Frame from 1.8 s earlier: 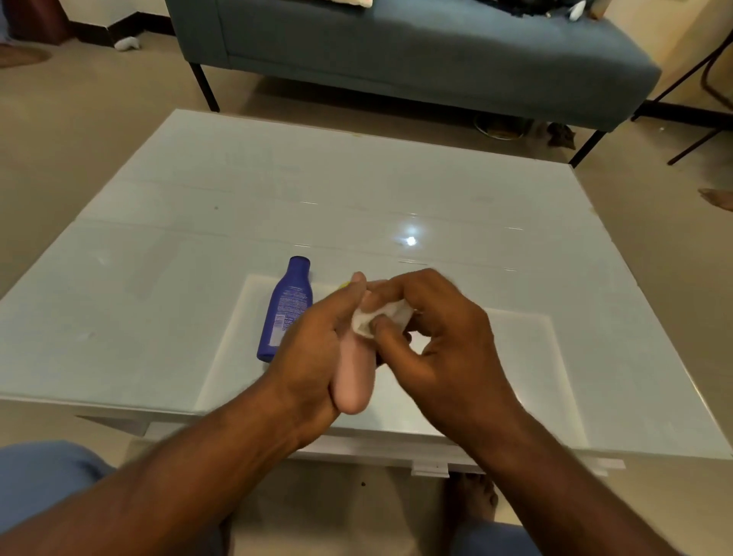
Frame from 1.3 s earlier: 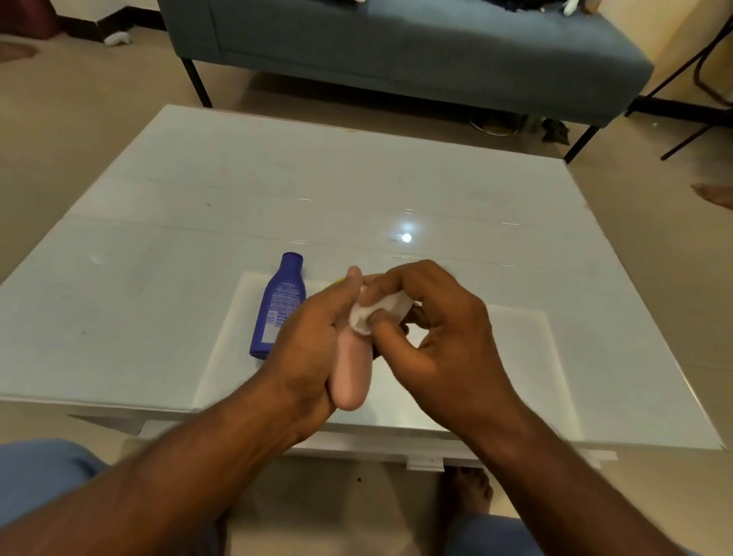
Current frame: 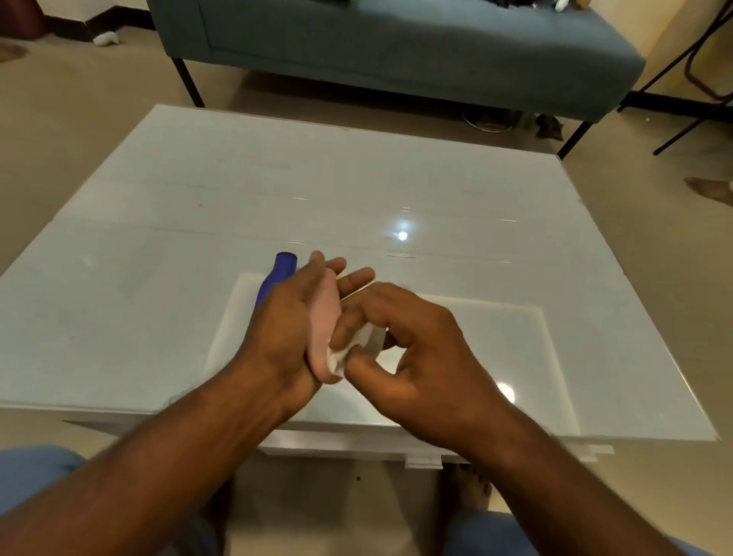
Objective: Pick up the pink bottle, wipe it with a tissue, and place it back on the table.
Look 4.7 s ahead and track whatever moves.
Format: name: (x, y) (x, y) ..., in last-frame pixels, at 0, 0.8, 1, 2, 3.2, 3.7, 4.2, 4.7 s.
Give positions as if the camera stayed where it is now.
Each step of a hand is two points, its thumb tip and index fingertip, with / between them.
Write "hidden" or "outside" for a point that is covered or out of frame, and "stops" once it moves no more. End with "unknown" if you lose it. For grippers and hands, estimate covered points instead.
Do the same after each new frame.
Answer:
pink bottle: (324, 326) (405, 293) (404, 324) (388, 317) (365, 304) (365, 305) (364, 306) (377, 302)
white tissue: (355, 344) (454, 265) hidden hidden (399, 297) (399, 299) (397, 291) (415, 280)
left hand: (318, 255)/(353, 262) (372, 294)/(373, 295) (390, 309)/(402, 341) (374, 296)/(399, 343) (356, 285)/(376, 339) (358, 287)/(377, 344) (372, 285)/(381, 338) (368, 276)/(377, 337)
right hand: (344, 352)/(336, 338) (437, 266)/(438, 238) (411, 288)/(395, 270) (408, 279)/(405, 269) (391, 294)/(383, 277) (390, 294)/(383, 278) (392, 293)/(381, 268) (411, 284)/(403, 257)

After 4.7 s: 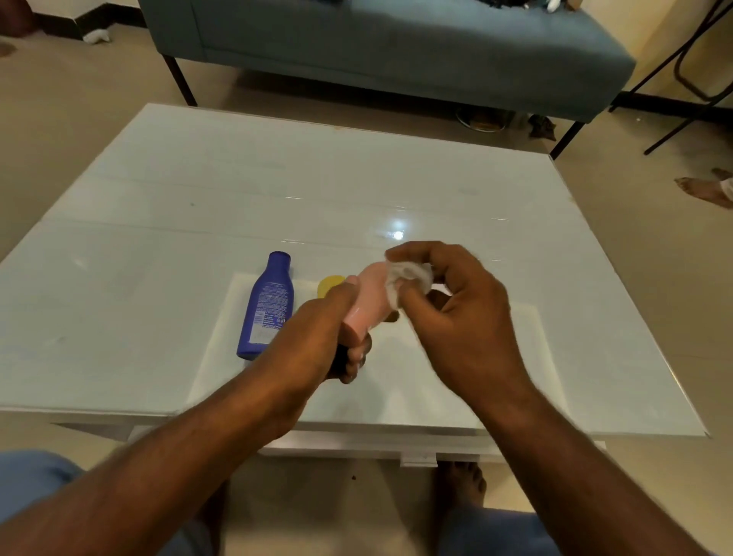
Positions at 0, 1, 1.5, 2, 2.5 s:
pink bottle: (369, 300) (352, 303) (382, 304) (391, 316) (393, 316)
white tissue: (408, 279) (382, 299) (406, 336) (418, 319) (420, 311)
left hand: (360, 274)/(369, 335) (350, 281)/(368, 329) (384, 308)/(395, 324) (393, 347)/(378, 301) (392, 355)/(391, 312)
right hand: (403, 282)/(396, 256) (369, 306)/(363, 282) (391, 293)/(383, 309) (392, 319)/(409, 313) (410, 320)/(418, 309)

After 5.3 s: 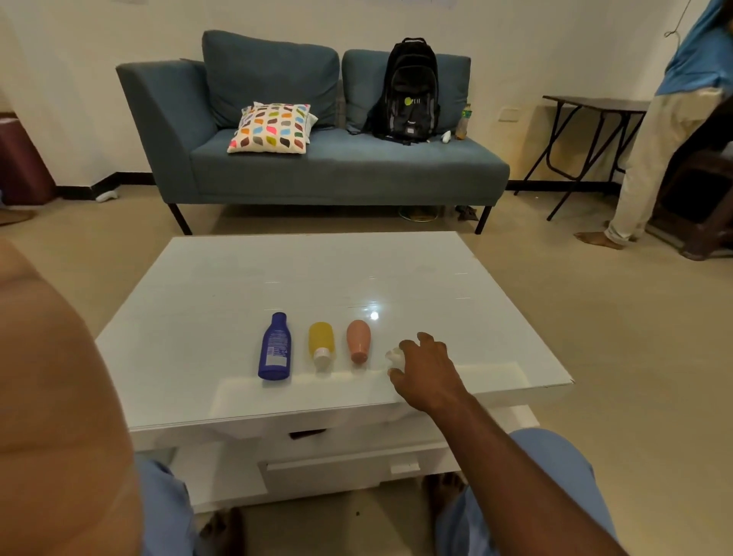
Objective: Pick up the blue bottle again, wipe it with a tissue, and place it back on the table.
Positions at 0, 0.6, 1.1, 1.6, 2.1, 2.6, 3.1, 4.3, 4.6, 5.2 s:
white tissue: (396, 358) (396, 358) (382, 342) (368, 327) (309, 321) (327, 323) (355, 311) (339, 327) (349, 313) (334, 339)
blue bottle: (276, 346) (276, 346) (276, 346) (279, 346) (305, 330) (322, 344) (327, 327) (315, 329) (325, 336) (312, 331)
right hand: (394, 368)/(402, 350) (385, 358)/(391, 329) (377, 354)/(387, 324) (361, 321)/(363, 319) (316, 345)/(304, 318) (330, 325)/(321, 317) (343, 313)/(351, 304) (337, 334)/(334, 323) (345, 319)/(343, 314) (329, 341)/(328, 339)

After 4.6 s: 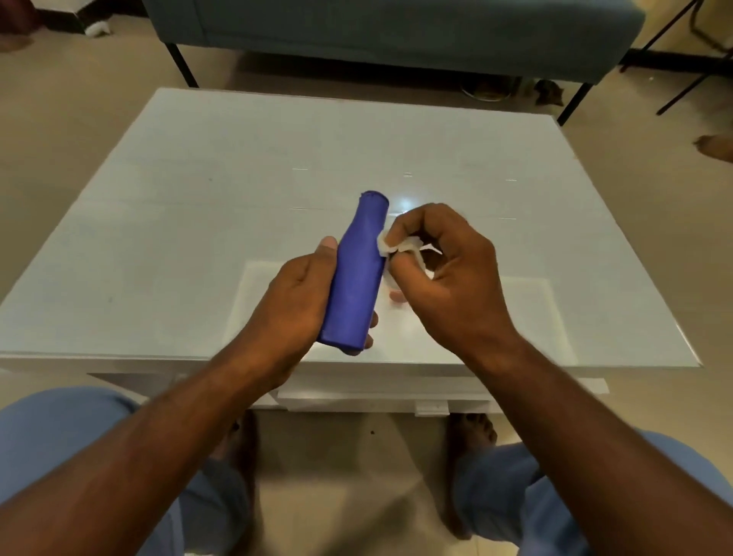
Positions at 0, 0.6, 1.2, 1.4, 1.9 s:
white tissue: (403, 245) (374, 287) hidden hidden hidden
blue bottle: (357, 273) (338, 260) (273, 262) (279, 265) (281, 263)
left hand: (329, 251)/(362, 270) (308, 234)/(333, 262) (276, 246)/(250, 252) (278, 253)/(252, 249) (288, 316)/(281, 242)
right hand: (394, 253)/(391, 245) (364, 285)/(364, 283) (456, 318)/(461, 313) (457, 310)/(462, 301) (429, 348)/(446, 279)

